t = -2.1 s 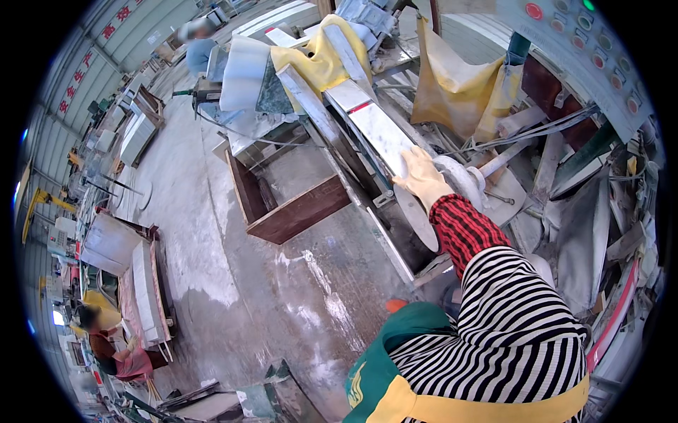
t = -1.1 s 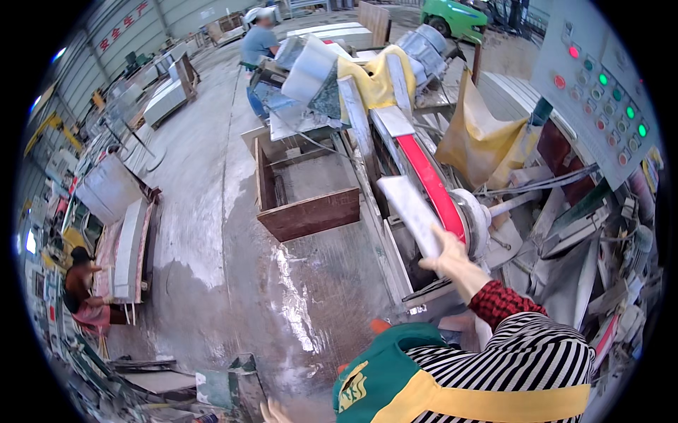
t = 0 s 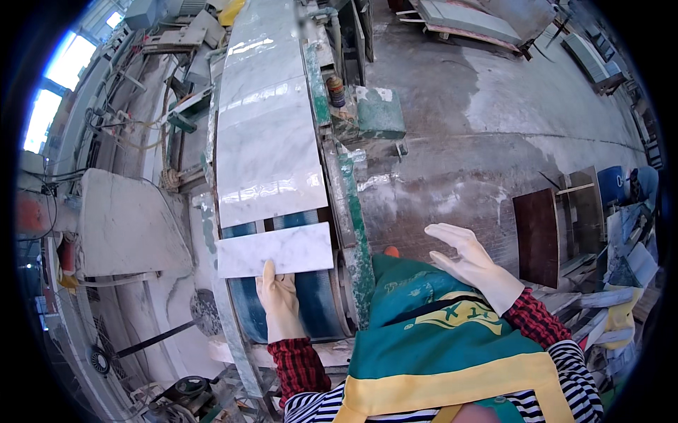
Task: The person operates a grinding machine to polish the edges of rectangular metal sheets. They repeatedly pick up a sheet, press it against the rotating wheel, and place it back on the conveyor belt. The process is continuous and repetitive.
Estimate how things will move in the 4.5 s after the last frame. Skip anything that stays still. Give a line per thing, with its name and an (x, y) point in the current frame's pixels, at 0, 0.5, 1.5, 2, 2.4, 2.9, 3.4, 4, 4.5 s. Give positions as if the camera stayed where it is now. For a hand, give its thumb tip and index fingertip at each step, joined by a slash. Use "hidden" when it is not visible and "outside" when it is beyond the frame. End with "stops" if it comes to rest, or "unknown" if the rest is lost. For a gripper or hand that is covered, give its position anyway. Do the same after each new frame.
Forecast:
white marble tile: (274, 251) (276, 233) hidden hidden hidden hidden hidden (288, 202) (288, 202)
left hand: (269, 262)/(265, 252) (269, 245)/(268, 238) unknown
right hand: (433, 255)/(429, 232) (428, 255)/(423, 234) (499, 257)/(500, 245) (574, 347)/(579, 351) (565, 347)/(573, 350) (563, 349)/(571, 352) (561, 353)/(570, 355) (552, 352)/(565, 350) unknown

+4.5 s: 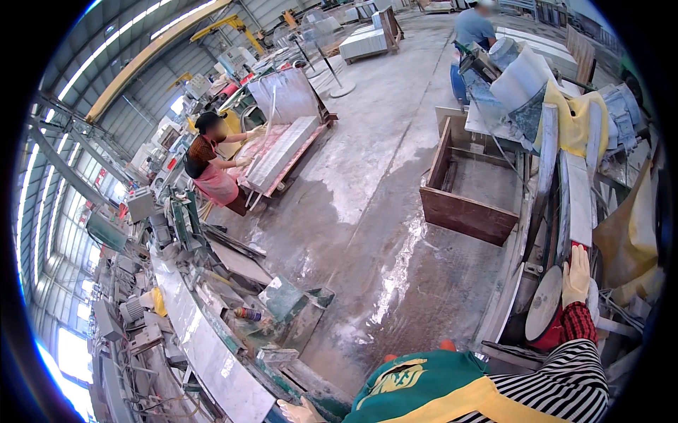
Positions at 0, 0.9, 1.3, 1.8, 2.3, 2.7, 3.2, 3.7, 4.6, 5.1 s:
white marble tile: (578, 201) (578, 201) (578, 201) (578, 201) (578, 201) (578, 214) (577, 216) (582, 228) (245, 372) outside
left hand: (303, 396)/(279, 401) (303, 401)/(277, 402) (304, 399)/(279, 402) (303, 399)/(280, 404) (303, 399)/(279, 402) (303, 400)/(279, 403) (298, 399)/(280, 404) (303, 402)/(283, 406) (269, 379)/(270, 367) outside

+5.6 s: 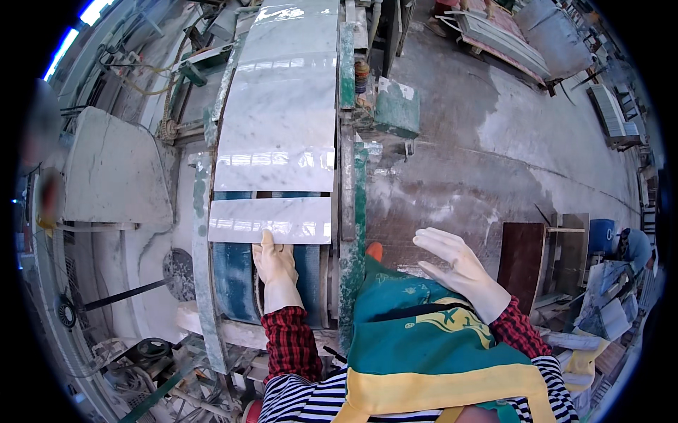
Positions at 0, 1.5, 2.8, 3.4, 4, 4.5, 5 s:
white marble tile: (270, 220) (268, 205) (274, 179) stops
white marble tile: (573, 386) (573, 386) (573, 386) (573, 386) (573, 386) (559, 389) (555, 386)
left hand: (266, 230)/(258, 224) (260, 213)/(265, 222) (412, 255)/(408, 243) (400, 269)/(392, 259) (388, 256)/(381, 248) (396, 254)/(389, 245) (368, 273)/(364, 268)
right hand: (424, 266)/(419, 241) (424, 269)/(420, 254) (511, 382)/(522, 386) (508, 382)/(520, 386) (507, 385)/(516, 388) (520, 382)/(526, 389) (519, 377)/(526, 383)

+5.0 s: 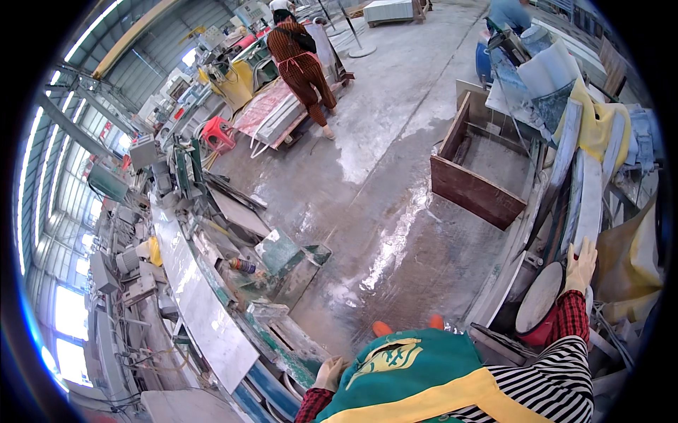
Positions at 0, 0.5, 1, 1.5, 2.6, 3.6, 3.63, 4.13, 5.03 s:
white marble tile: (588, 215) (587, 223) (583, 234) (578, 269) (221, 363) (248, 383) stops
left hand: (342, 359)/(344, 358) (296, 350)/(289, 344) (304, 356)/(292, 348) (296, 351)/(279, 341) (254, 368)/(249, 362) (261, 388)/(259, 388) (261, 387)/(259, 387) (256, 384)/(259, 385) (256, 383)/(264, 388)
right hand: (573, 246)/(586, 236) (571, 248)/(587, 244) (568, 266)/(585, 259) (562, 306)/(585, 287) (272, 360)/(245, 345) (304, 335)/(296, 325) (304, 335)/(296, 326) (306, 339)/(300, 330) (307, 344)/(304, 336)

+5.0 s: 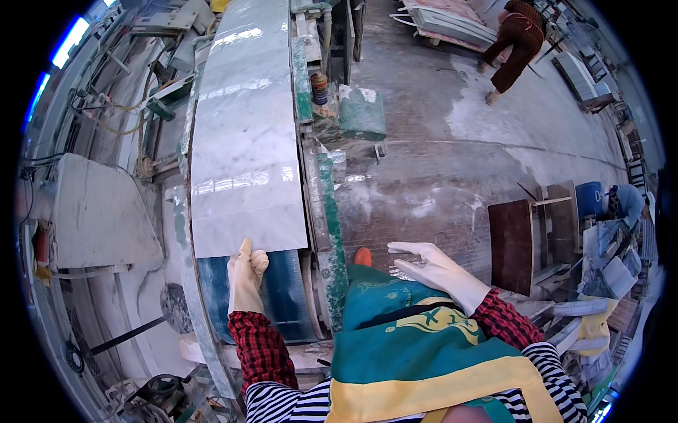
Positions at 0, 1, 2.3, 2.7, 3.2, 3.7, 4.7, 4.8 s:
white marble tile: (250, 234) hidden (247, 210) stops
white marble tile with dark specks: (573, 343) (573, 343) (558, 350) (550, 355) (540, 355) (556, 347) (252, 281) (248, 280)
left hand: (245, 238)/(248, 251) (409, 207)/(400, 210) (388, 275)/(385, 264) (399, 281)/(393, 270) (405, 263)/(403, 253) (424, 259)/(422, 251) (254, 285)/(245, 273) (251, 284)/(243, 272)
right hand: (397, 265)/(390, 248) (492, 275)/(493, 266) (538, 356)/(551, 354) (523, 360)/(538, 363) (514, 362)/(534, 366) (547, 349)/(552, 350) (386, 273)/(373, 247) (397, 264)/(386, 239)

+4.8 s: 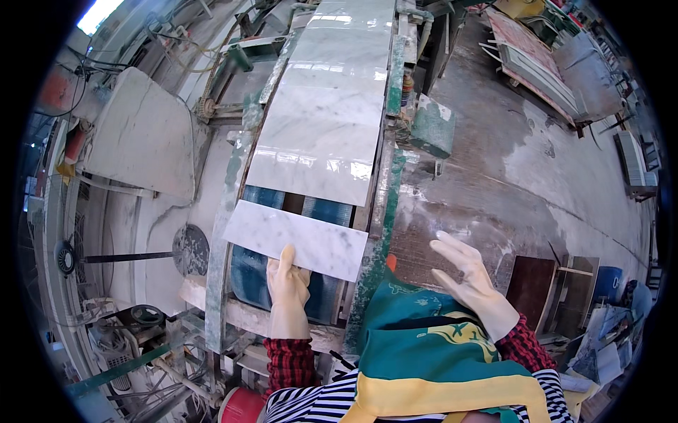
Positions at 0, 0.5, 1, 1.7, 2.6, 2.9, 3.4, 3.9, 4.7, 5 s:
white marble tile with dark specks: (296, 240) (300, 218) (304, 209) (307, 207) (325, 213) (321, 211) (325, 209) (318, 193) hidden hidden
left hand: (290, 247)/(283, 233) (296, 228)/(289, 219) (296, 220)/(291, 211) (291, 218)/(300, 228) (326, 214)/(328, 229) (322, 207)/(329, 221) (334, 215)/(327, 230) (345, 223)/(331, 236) (356, 211)/(361, 218) (439, 230)/(431, 217)
right hand: (436, 273)/(436, 246) (443, 272)/(442, 251) (443, 276)/(442, 257) (436, 279)/(434, 262) (486, 330)/(487, 322) (490, 336)/(492, 328) (483, 313)/(484, 304) (462, 277)/(461, 268) (488, 299)/(489, 291) (517, 372)/(520, 369)

